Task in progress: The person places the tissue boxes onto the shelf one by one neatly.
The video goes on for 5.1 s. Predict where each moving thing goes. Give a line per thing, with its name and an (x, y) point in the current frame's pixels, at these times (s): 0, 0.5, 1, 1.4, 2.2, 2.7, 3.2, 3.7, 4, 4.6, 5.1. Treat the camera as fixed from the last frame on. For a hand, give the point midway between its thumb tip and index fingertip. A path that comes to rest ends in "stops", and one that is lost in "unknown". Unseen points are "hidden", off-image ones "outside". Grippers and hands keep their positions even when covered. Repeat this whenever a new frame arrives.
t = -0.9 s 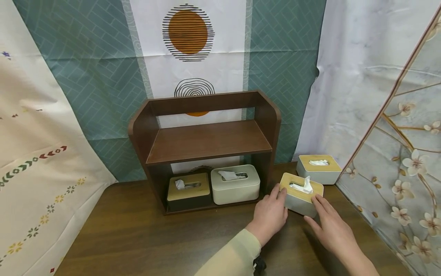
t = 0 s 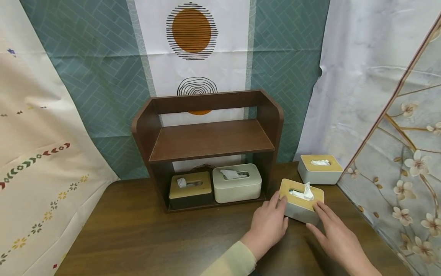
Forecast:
white tissue box with wooden lid and upright tissue: (301, 200) (300, 202) (301, 202) (300, 204) (301, 207) (298, 206) (293, 198) (286, 190) (279, 185) (264, 176) (251, 160)
left hand: (285, 209) (285, 205) (285, 202) (285, 204) (287, 206) (282, 209) (276, 203) (268, 197) (260, 193) (243, 184) (230, 169)
right hand: (307, 215) (313, 214) (314, 213) (315, 212) (316, 213) (315, 212) (315, 206) (309, 199) (303, 194) (288, 184) (274, 166)

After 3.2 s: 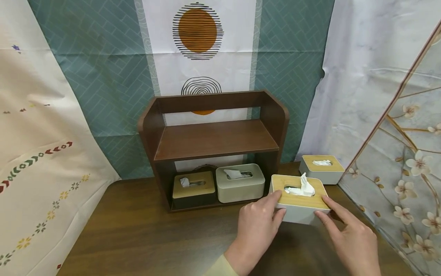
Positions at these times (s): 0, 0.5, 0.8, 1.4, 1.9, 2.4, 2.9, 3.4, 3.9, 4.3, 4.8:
white tissue box with wooden lid and upright tissue: (299, 197) (293, 189) (287, 184) (273, 174) (259, 158) (254, 147) (252, 140) (251, 135) (249, 132) stops
left hand: (282, 202) (275, 196) (268, 192) (252, 183) (239, 168) (234, 154) (233, 143) (233, 136) (232, 132) stops
right hand: (321, 205) (315, 198) (309, 193) (296, 183) (281, 165) (275, 149) (269, 138) (267, 133) (265, 128) stops

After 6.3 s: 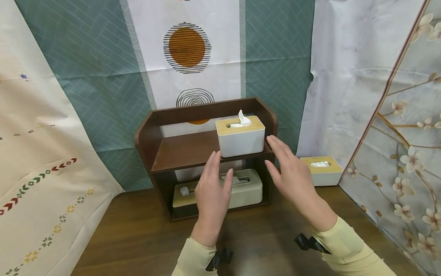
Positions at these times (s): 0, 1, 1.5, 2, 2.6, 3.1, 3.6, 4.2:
left hand: (224, 162) (253, 185) (265, 192) (278, 195) (289, 199) (295, 200) (296, 201) (297, 204)
right hand: (265, 151) (290, 180) (300, 182) (313, 181) (322, 179) (324, 176) (325, 178) (327, 180)

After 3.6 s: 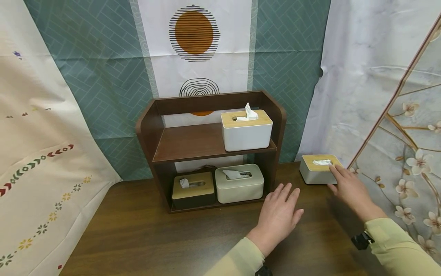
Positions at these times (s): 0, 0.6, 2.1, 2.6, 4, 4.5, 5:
white tissue box with wooden lid and flat tissue: (322, 168) (322, 168) (321, 171) (321, 175) (316, 190) stops
left hand: (299, 200) (300, 202) (301, 204) (303, 200) (308, 203) (309, 207) (310, 207)
right hand: (328, 176) (329, 179) (326, 177) (327, 183) (323, 199) (328, 193) (328, 191)

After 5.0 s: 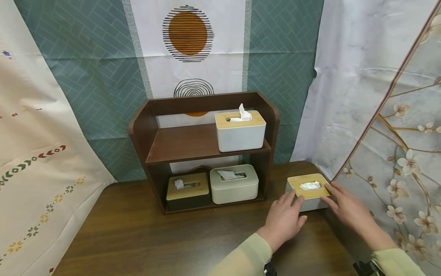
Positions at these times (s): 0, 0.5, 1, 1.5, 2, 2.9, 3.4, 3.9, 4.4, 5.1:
white tissue box with wooden lid and flat tissue: (309, 191) (309, 193) (308, 200) (304, 205) (296, 208) (278, 213) (269, 215) (265, 216) stops
left hand: (304, 207) (303, 209) (302, 217) (296, 224) (286, 227) (265, 232) (255, 233) (248, 225) stops
right hand: (322, 191) (322, 193) (321, 200) (317, 208) (309, 212) (292, 217) (283, 220) (280, 222) stops

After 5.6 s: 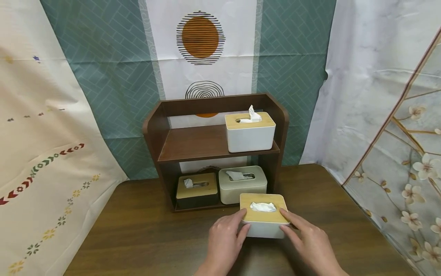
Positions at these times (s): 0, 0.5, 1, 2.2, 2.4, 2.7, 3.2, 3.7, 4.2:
white tissue box with wooden lid and flat tissue: (263, 214) (254, 208) (241, 198) (202, 166) (199, 160) (196, 151) (193, 145) (192, 141) (192, 139)
left hand: (247, 219) (236, 215) (221, 209) (179, 179) (176, 173) (173, 162) (172, 152) stops
right hand: (279, 219) (270, 213) (258, 204) (221, 170) (217, 163) (212, 153) (208, 144) (207, 140) (209, 144)

